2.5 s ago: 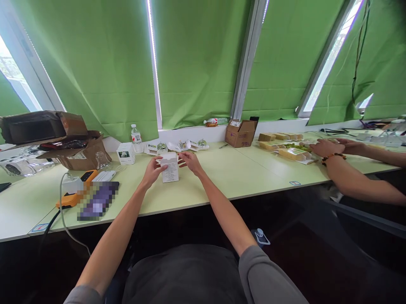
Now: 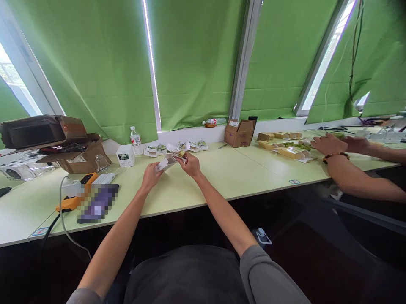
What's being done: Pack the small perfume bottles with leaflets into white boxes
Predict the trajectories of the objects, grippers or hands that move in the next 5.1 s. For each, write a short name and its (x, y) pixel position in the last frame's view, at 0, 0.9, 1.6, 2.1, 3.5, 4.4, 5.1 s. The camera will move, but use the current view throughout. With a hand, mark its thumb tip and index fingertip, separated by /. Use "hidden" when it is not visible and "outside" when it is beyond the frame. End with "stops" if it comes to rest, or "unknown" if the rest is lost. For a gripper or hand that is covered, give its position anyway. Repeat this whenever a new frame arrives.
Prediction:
small gold-capped perfume bottle with leaflet: (179, 157) (175, 161) (174, 164) (173, 168) (171, 170) (166, 171) (166, 173)
left hand: (163, 171)/(161, 164) (165, 171)/(162, 166) (166, 173)/(164, 166) (168, 175)/(166, 168) (168, 176)/(166, 170) stops
right hand: (178, 159)/(181, 156) (174, 166)/(173, 160) (173, 170)/(170, 164) (172, 172)/(168, 167) (171, 174)/(168, 169) (169, 172)/(167, 170) (171, 173)/(167, 173)

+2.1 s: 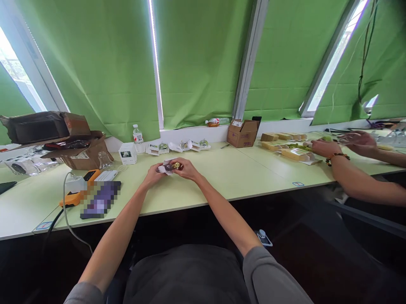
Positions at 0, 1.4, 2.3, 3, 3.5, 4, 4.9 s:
small gold-capped perfume bottle with leaflet: (175, 166) (174, 168) (168, 170) stops
right hand: (174, 171)/(170, 165) (173, 173)/(170, 167) (171, 171)/(169, 169) (173, 172)/(169, 171) (171, 174)/(168, 171) (172, 173)/(168, 172) (178, 159)/(178, 166)

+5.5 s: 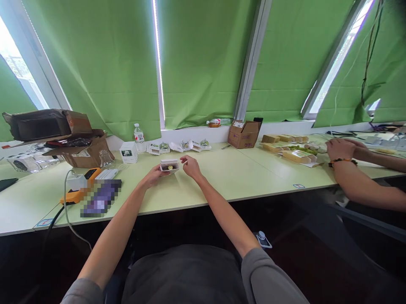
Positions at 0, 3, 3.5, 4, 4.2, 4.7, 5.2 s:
left hand: (171, 174)/(172, 167) (167, 163)/(170, 166) stops
right hand: (185, 166)/(180, 161) (175, 162)/(177, 168) stops

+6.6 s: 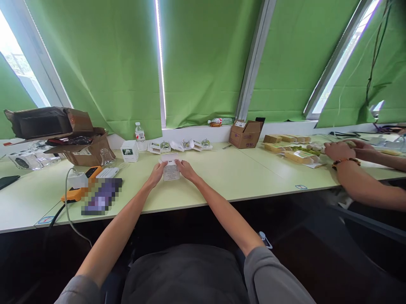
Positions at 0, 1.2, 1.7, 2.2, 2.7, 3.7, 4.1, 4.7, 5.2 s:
left hand: (168, 162)/(171, 165) (169, 161)/(169, 161) (163, 158)/(169, 162) (164, 160)/(168, 165) (165, 160)/(168, 164) (164, 160)/(168, 164) (165, 161)/(167, 164) (164, 160)/(166, 158) (160, 158)/(167, 160)

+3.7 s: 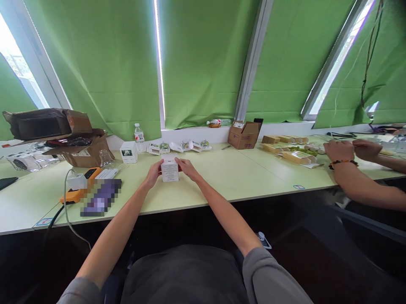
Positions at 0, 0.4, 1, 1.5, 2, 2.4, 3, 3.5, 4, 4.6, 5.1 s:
left hand: (164, 161)/(168, 164) (164, 162)/(167, 165) (164, 161)/(165, 159) (159, 159)/(166, 160) (163, 160)/(166, 161) (165, 162)/(166, 162) (170, 162)/(168, 167) (170, 163)/(169, 168) (173, 166)/(175, 164) stops

